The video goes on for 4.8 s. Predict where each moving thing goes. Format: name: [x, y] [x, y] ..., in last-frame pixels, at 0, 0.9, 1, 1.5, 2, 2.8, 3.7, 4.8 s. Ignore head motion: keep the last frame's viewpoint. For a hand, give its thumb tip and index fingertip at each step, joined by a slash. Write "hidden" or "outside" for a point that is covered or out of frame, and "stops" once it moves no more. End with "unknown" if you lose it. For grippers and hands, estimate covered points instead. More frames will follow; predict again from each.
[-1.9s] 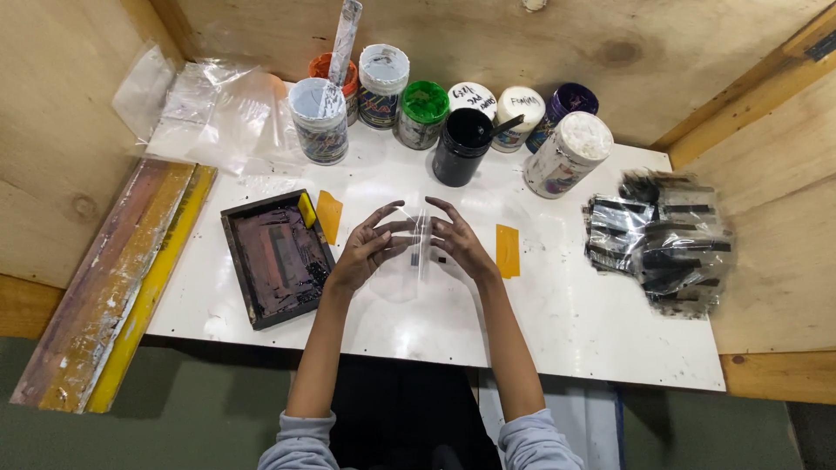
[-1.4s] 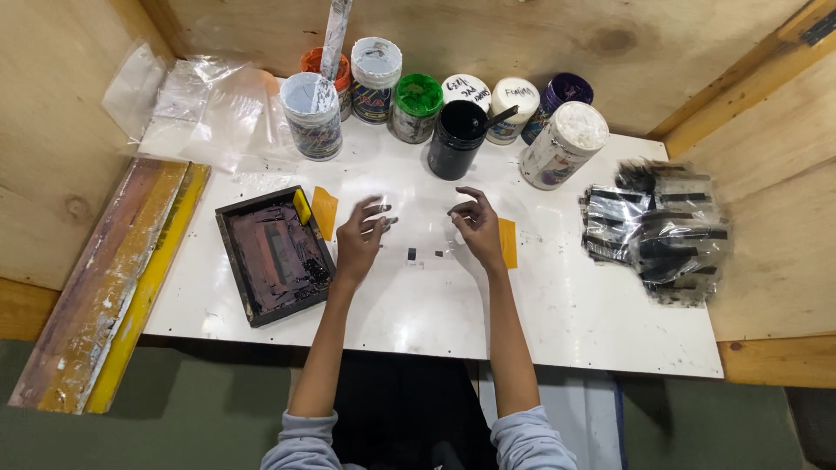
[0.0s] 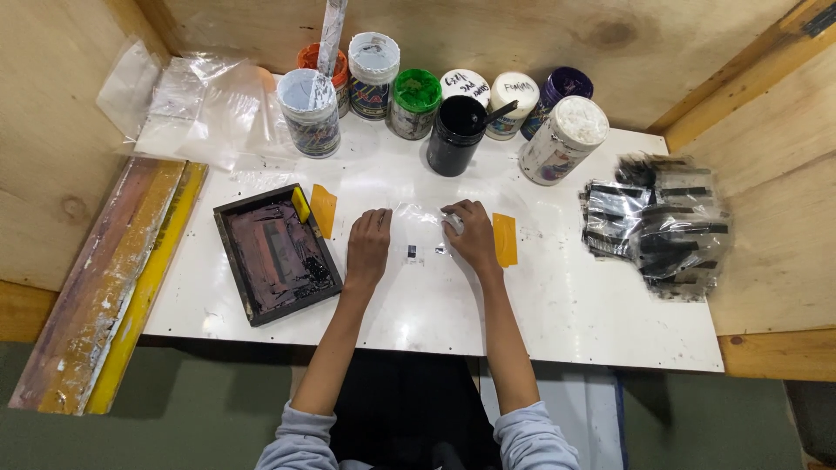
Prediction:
black screen-printing frame: [277, 255] [277, 255] [277, 255] [299, 255] [382, 227] stops
small yellow squeegee: [300, 202] [300, 202] [300, 202] [300, 202] [300, 202] [300, 202] [300, 202] [371, 184]
left hand: [379, 230]/[388, 213] [308, 294]/[295, 285] [285, 318]/[252, 307] [295, 321]/[280, 311] [361, 285]/[353, 278] [368, 277]/[359, 264] [366, 276]/[343, 241] [366, 274]/[340, 238]
right hand: [445, 223]/[445, 209] [452, 216]/[454, 210] [445, 220]/[447, 211] [428, 228]/[432, 214] [424, 222]/[424, 205] [422, 228]/[430, 207] [419, 224]/[434, 204] [410, 192]/[414, 185]

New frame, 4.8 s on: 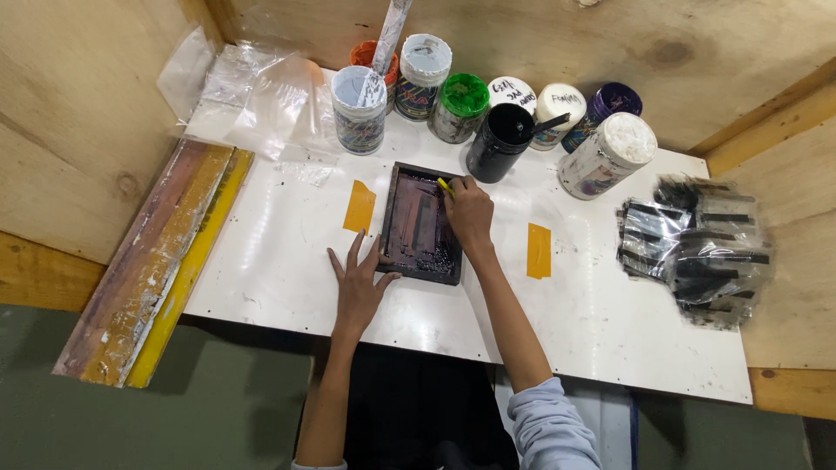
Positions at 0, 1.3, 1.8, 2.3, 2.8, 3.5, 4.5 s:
small yellow squeegee: [445, 187] [417, 205] [412, 234] [417, 241] [420, 256] [417, 253] [418, 234]
left hand: [401, 272]/[379, 235] [398, 272]/[379, 234] [398, 272]/[378, 234] [397, 272]/[381, 235] [429, 282]/[379, 226] [437, 277]/[385, 225] [438, 276]/[386, 223]
right hand: [447, 194]/[451, 188] [430, 219]/[424, 209] [429, 245]/[419, 238] [430, 243]/[425, 239] [432, 252]/[429, 245] [423, 253]/[424, 248] [422, 240]/[424, 234]

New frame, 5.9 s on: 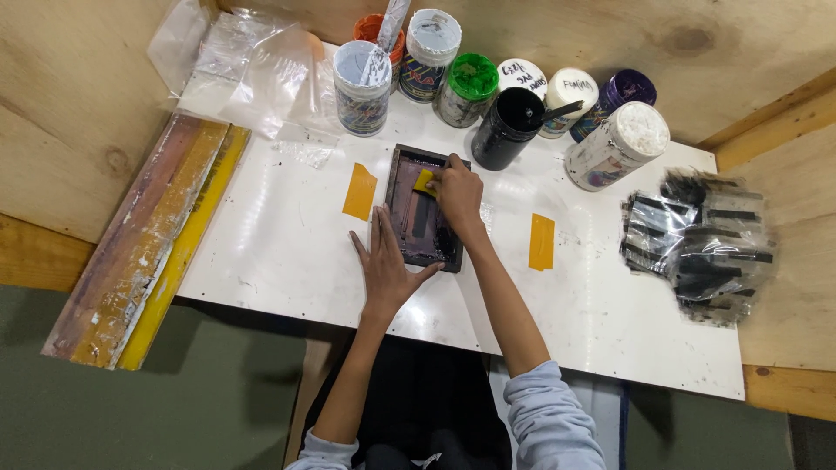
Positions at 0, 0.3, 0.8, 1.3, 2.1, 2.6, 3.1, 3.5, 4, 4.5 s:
black screen-printing frame: [426, 209] [426, 209] [426, 209] [424, 209] [424, 208] [424, 209] [423, 210] [422, 211] [399, 209] [401, 213]
small yellow squeegee: [426, 183] [428, 175] [434, 166] [427, 168] [417, 200] [411, 222] [408, 238] [474, 189] [472, 193] [506, 190]
left hand: [443, 265]/[384, 208] [445, 264]/[384, 208] [444, 264]/[384, 209] [444, 264]/[384, 209] [441, 264]/[385, 208] [433, 266]/[386, 209] [429, 266]/[382, 208] [435, 272]/[388, 229] [407, 268]/[368, 255] [408, 276]/[371, 259]
right hand: [429, 183]/[434, 176] [429, 176]/[436, 168] [437, 164]/[443, 159] [432, 172]/[433, 166] [429, 209]/[422, 200] [425, 235]/[415, 223] [425, 244]/[414, 235] [474, 189]/[478, 184] [474, 193]/[473, 185] [510, 193]/[510, 186]

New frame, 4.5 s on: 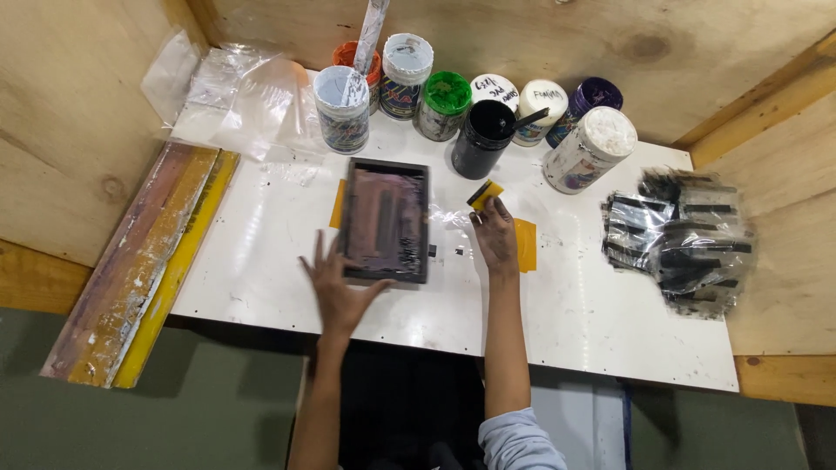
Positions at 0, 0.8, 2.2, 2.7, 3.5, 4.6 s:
black screen-printing frame: [385, 222] [432, 220] stops
small yellow squeegee: [485, 196] [489, 196] [433, 189] [427, 215] [422, 250] [429, 199]
left hand: [395, 282]/[358, 267] [438, 273]/[406, 259] [439, 275]/[409, 263] [440, 275]/[403, 244] [435, 274]/[403, 243] [443, 274]/[405, 240]
right hand: [489, 198]/[488, 191] [494, 200]/[493, 195] [439, 197]/[439, 190] [436, 223]/[430, 216] [437, 259]/[425, 250] [434, 206]/[432, 202]

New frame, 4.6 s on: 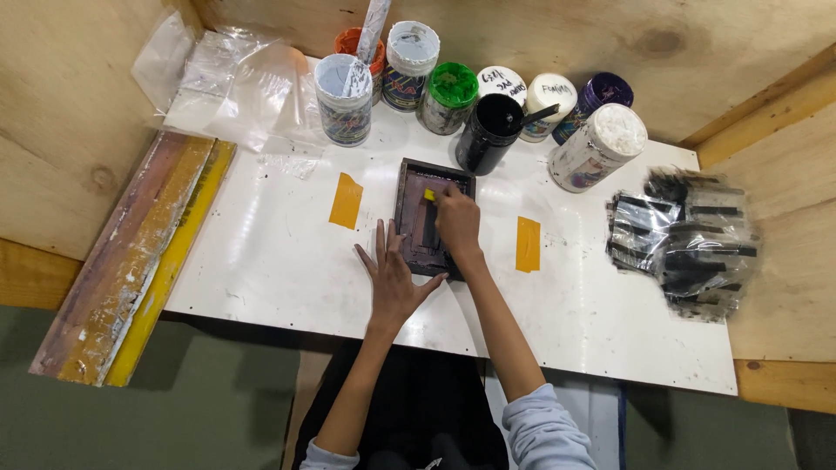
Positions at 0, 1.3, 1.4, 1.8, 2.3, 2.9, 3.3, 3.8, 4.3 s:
black screen-printing frame: [435, 219] [435, 221] [434, 221] [407, 217] [383, 226] [456, 226] [463, 224] stops
small yellow squeegee: [431, 196] [495, 198] [501, 198] [500, 199] [518, 198] [539, 200] [531, 199] [507, 200] [489, 239]
left hand: [445, 274]/[406, 238] [435, 277]/[405, 253] [435, 275]/[406, 254] [408, 276]/[377, 264] [387, 290]/[351, 276] [458, 279]/[428, 263] [463, 279]/[434, 262] stops
right hand: [436, 203]/[435, 198] [500, 198]/[499, 191] [504, 200]/[501, 197] [505, 200]/[502, 196] [522, 203]/[518, 202] [542, 204]/[540, 200] [535, 202]/[532, 198] [510, 198]/[514, 198] [490, 240]/[498, 240]

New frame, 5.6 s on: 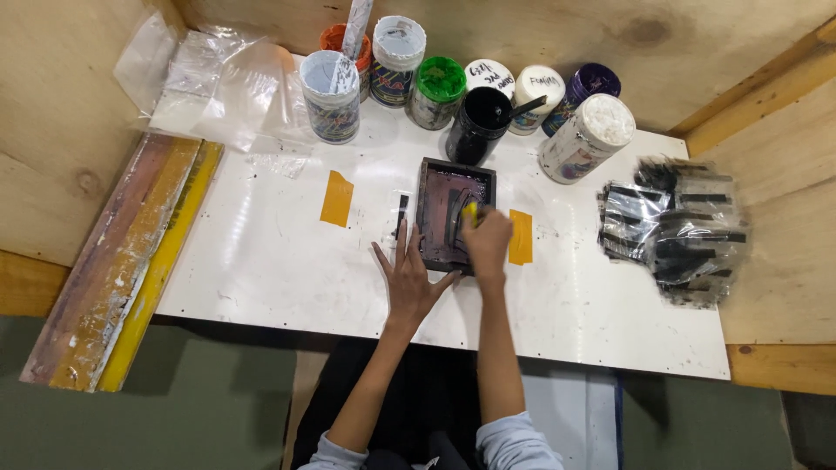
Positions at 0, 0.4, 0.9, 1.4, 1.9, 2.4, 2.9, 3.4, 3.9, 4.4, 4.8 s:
small yellow squeegee: [470, 211] [482, 186] [455, 199] [450, 221] [450, 188] [447, 222] [444, 240] [444, 246] [458, 234] [451, 244] [450, 235]
right hand: [468, 218]/[473, 220] [485, 187]/[488, 184] [459, 208]/[459, 200] [464, 225]/[459, 221] [453, 193]/[452, 187] [455, 228]/[448, 223] [457, 245]/[447, 241] [456, 251]/[449, 245] [465, 233]/[464, 224] [457, 245]/[458, 235] [457, 233]/[454, 228]

